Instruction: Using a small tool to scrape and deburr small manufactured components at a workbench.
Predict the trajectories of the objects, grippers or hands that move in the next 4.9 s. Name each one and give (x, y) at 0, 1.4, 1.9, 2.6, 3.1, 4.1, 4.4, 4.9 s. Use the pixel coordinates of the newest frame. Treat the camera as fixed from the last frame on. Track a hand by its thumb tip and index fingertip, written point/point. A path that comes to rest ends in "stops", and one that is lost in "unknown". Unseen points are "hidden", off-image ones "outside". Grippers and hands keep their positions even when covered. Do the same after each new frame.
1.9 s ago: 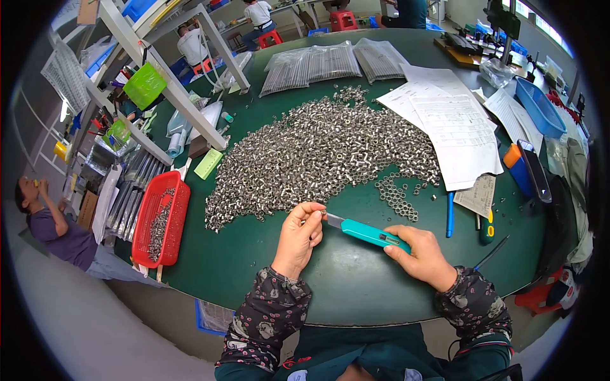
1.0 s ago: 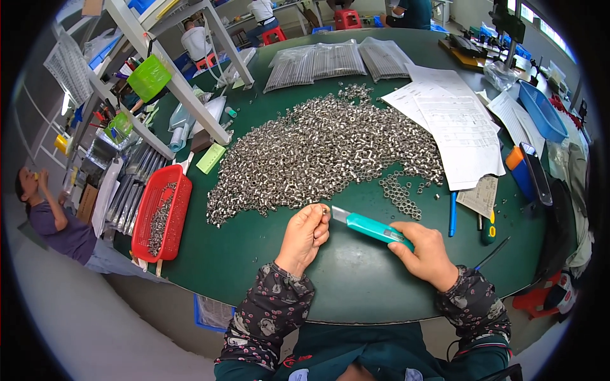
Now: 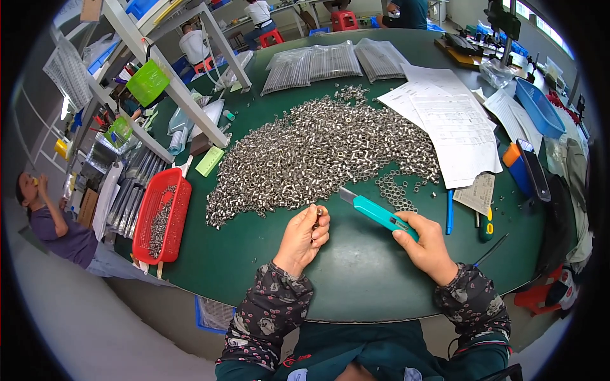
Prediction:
teal utility knife: (378, 213) (370, 234) (373, 229) (433, 156) (429, 156) (381, 212) (374, 224) (372, 227)
small metal ring: (320, 211) (325, 220) (319, 220) (342, 228) hidden hidden hidden hidden
small metal ring: hidden hidden hidden hidden hidden (312, 200) (323, 205) (327, 208)
left hand: (312, 203)/(322, 214) (318, 206)/(323, 222) (314, 206)/(320, 223) (351, 208)/(353, 219) (408, 216)/(411, 213) (305, 200)/(311, 196) (315, 207)/(321, 201) (321, 208)/(328, 203)
right hand: (395, 234)/(396, 219) (390, 247)/(388, 237) (393, 243)/(394, 231) (440, 190)/(432, 187) (438, 191)/(430, 186) (395, 234)/(400, 212) (390, 244)/(391, 225) (390, 245)/(389, 227)

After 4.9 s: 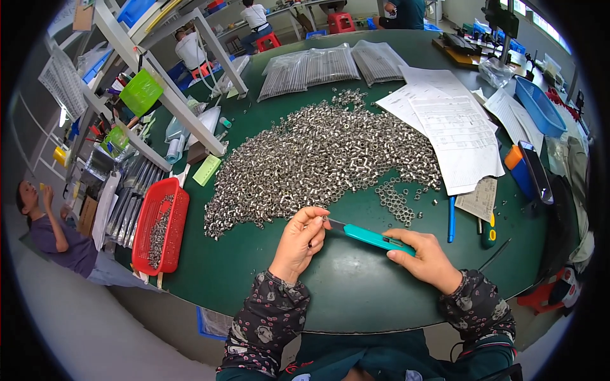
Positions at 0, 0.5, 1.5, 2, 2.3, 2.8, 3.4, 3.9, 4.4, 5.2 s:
small metal ring: (325, 218) (327, 222) (326, 226) stops
left hand: (319, 218)/(326, 213) (320, 221)/(326, 216) (321, 223)/(328, 222) (322, 223)/(329, 223) (322, 223)/(329, 223) (322, 223)/(329, 223) (321, 219)/(328, 221) (322, 220)/(329, 225) (323, 219)/(328, 227) (323, 219)/(326, 230)

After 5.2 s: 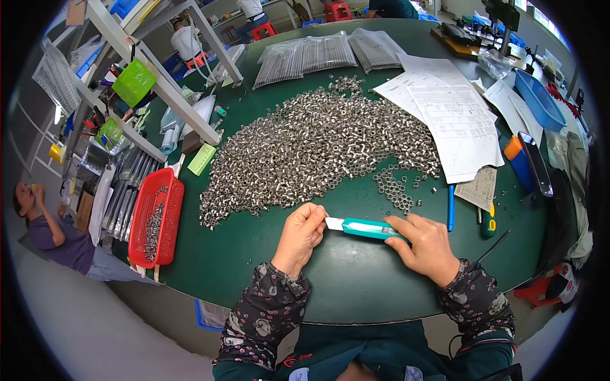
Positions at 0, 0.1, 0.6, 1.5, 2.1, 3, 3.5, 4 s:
small metal ring: (325, 218) (325, 218) (324, 217) (326, 217) (326, 218) (323, 229) (330, 231) (329, 217)
left hand: (320, 206)/(324, 218) (320, 206)/(322, 219) (318, 204)/(320, 219) (320, 209)/(327, 213) (321, 208)/(325, 217) (323, 213)/(318, 228) (331, 220)/(322, 233) (324, 212)/(327, 220)
right hand: (390, 241)/(392, 223) (390, 241)/(393, 223) (390, 244)/(392, 224) (391, 241)/(390, 227) (391, 241)/(393, 223) (396, 242)/(395, 222) (403, 237)/(401, 215) (403, 234)/(402, 211)

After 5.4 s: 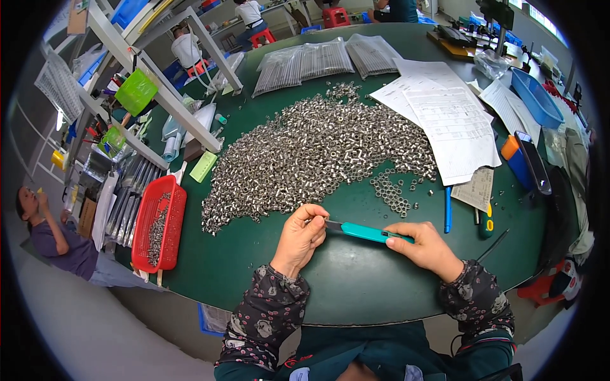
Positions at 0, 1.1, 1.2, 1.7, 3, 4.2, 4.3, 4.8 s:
teal utility knife: (368, 232) (375, 231) (383, 228) (375, 227) (367, 233) stops
small metal ring: (325, 219) (313, 208) (310, 207) (312, 205) (324, 214) stops
left hand: (321, 215)/(325, 213) (305, 205)/(315, 209) (303, 204)/(312, 207) (304, 204)/(312, 205) (316, 211)/(322, 211) (318, 211)/(324, 211) stops
right hand: (388, 243)/(385, 235) (403, 233)/(403, 220) (405, 232)/(404, 222) (394, 243)/(394, 221) (387, 251)/(383, 233) (388, 247)/(387, 231) stops

